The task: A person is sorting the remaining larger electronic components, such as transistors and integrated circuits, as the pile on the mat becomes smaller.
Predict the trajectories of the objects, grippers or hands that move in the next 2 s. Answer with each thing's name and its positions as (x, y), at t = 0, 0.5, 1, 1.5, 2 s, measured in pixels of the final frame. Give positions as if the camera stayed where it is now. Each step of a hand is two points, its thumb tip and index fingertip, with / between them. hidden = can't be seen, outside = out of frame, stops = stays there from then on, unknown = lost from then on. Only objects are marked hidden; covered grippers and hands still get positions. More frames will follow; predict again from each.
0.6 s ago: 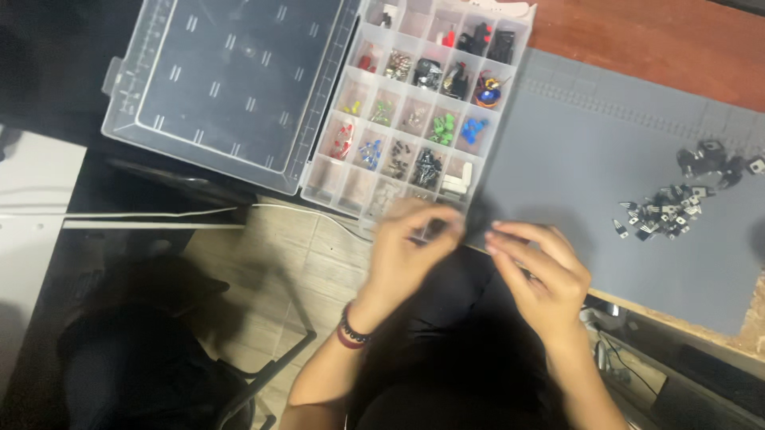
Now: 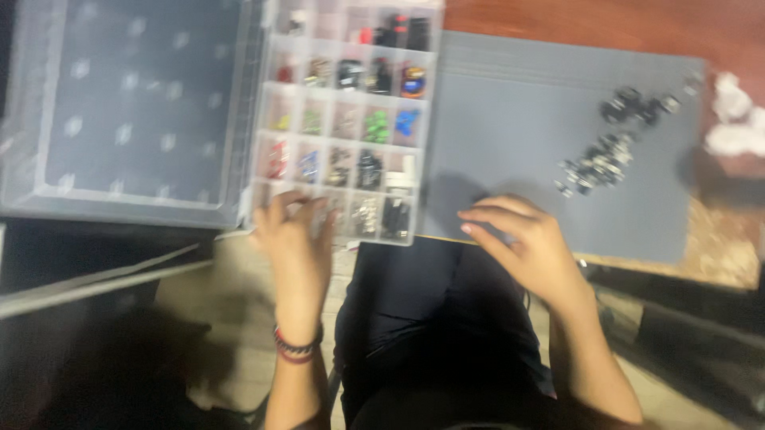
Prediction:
left hand: (332, 217)/(324, 208) (325, 207)/(354, 191) (390, 200)/(406, 192) (398, 199)/(410, 188) (436, 195)/(439, 182)
right hand: (468, 223)/(462, 220) (712, 157)/(731, 143) (694, 126)/(696, 94) (668, 117)/(680, 97) (684, 106)/(670, 113)

